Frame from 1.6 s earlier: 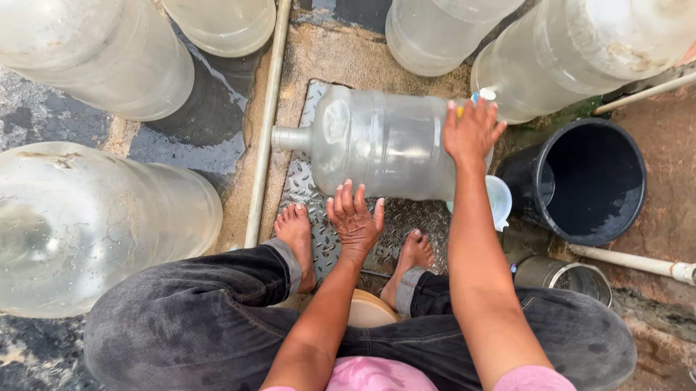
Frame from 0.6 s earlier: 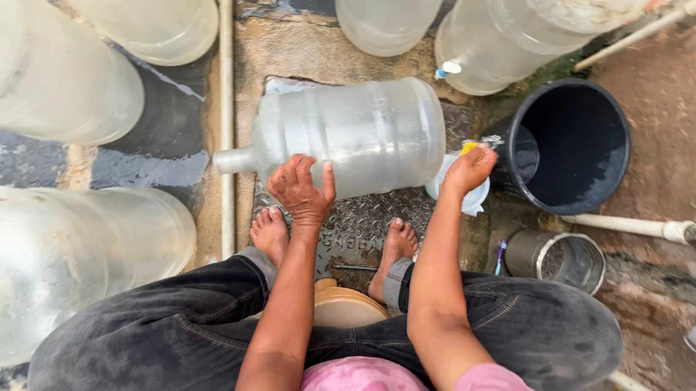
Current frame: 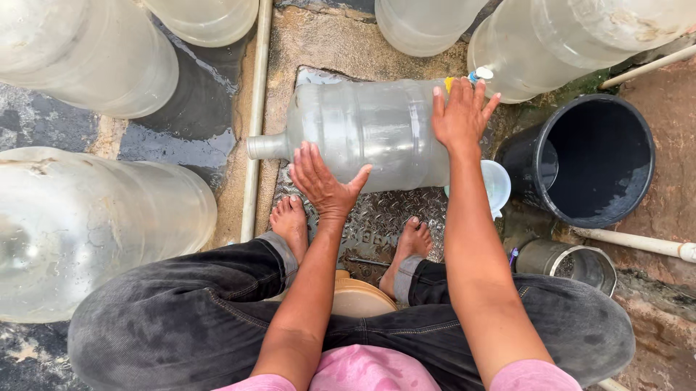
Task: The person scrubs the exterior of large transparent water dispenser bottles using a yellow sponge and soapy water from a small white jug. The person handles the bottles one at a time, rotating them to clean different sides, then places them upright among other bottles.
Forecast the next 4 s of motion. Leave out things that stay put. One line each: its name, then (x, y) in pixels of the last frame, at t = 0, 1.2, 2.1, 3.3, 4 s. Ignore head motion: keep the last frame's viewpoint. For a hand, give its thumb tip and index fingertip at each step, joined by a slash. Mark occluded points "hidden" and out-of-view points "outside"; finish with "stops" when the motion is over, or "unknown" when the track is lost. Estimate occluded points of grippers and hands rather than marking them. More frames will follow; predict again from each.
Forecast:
large transparent water bottle: (370, 135) (387, 110) (372, 114) (385, 131) (393, 129)
yellow sponge: (449, 85) (392, 97) (494, 146) (351, 95) hidden
left hand: (368, 169)/(310, 149) (361, 117)/(340, 92) (356, 156)/(339, 139) (371, 204)/(372, 190) (391, 153)/(373, 118)
right hand: (421, 91)/(448, 77) (379, 119)/(394, 92) (483, 151)/(489, 146) (352, 119)/(356, 95) (463, 181)/(462, 179)

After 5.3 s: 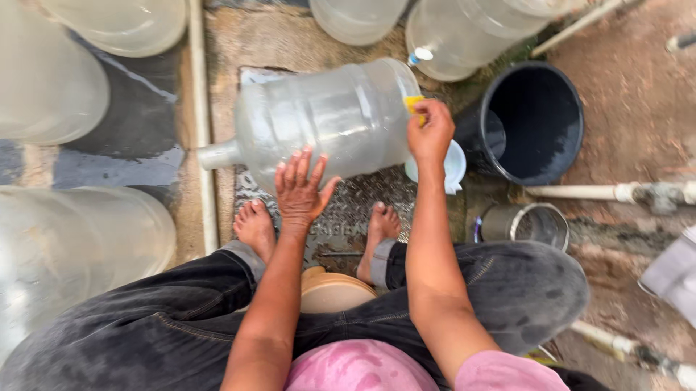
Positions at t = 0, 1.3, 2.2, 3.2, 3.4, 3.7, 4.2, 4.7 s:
large transparent water bottle: (324, 125) (323, 115) (327, 137) (327, 88) (332, 89) (327, 93) (369, 84) (379, 80)
yellow sponge: (414, 105) (300, 168) (410, 107) (474, 147) (453, 196) hidden hidden hidden
small white plastic jug: (446, 165) (446, 165) (446, 165) (446, 165) (434, 171) (440, 175) (653, 26) outside
left hand: (338, 180)/(325, 158) (274, 152)/(259, 134) (202, 159)/(195, 173) (360, 39)/(329, 3) (360, 41)/(332, 12) (368, 46)/(332, 2) (472, 61)/(460, 2) (479, 51)/(471, 12)
right hand: (417, 124)/(418, 117) (307, 180)/(311, 173) (404, 120)/(404, 118) (461, 151)/(465, 145) (439, 185)/(449, 185) (462, 175)/(468, 158) outside outside

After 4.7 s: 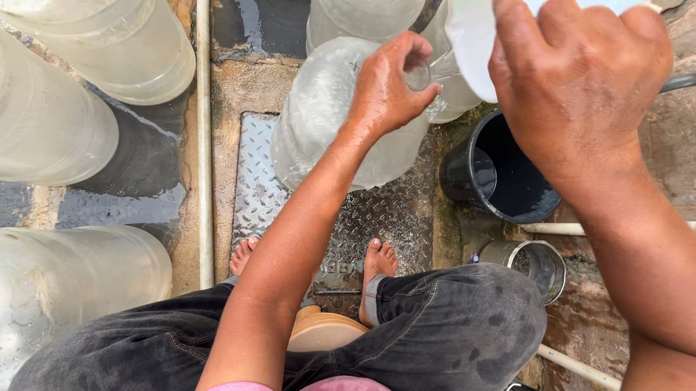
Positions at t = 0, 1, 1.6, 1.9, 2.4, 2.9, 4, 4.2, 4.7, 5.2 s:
large transparent water bottle: (348, 114) (286, 97) (455, 80) (424, 16) (384, 35) (367, 33) (373, 43) (371, 44) (363, 41) (312, 41)
yellow sponge: hidden (393, 176) (410, 167) (420, 161) hidden hidden hidden hidden hidden hidden
small white plastic jug: (489, 38) (402, 209) stops
left hand: (436, 87)/(424, 54) (211, 25)/outside (335, 183)/(332, 149) (374, 163)/(367, 134) (359, 144)/(347, 120) (352, 140)/(340, 120) (345, 138)/(335, 124) (344, 138)/(335, 124) (342, 136)/(334, 125) (326, 136)/(319, 127)
right hand: (521, 40)/(526, 2) (434, 113)/(413, 120) outside (454, 131)/(440, 130) (360, 124)/(353, 117) (349, 129)/(351, 122) (355, 129)/(343, 124) (360, 131)/(350, 125) (353, 133)/(358, 124) (356, 147)/(359, 136)

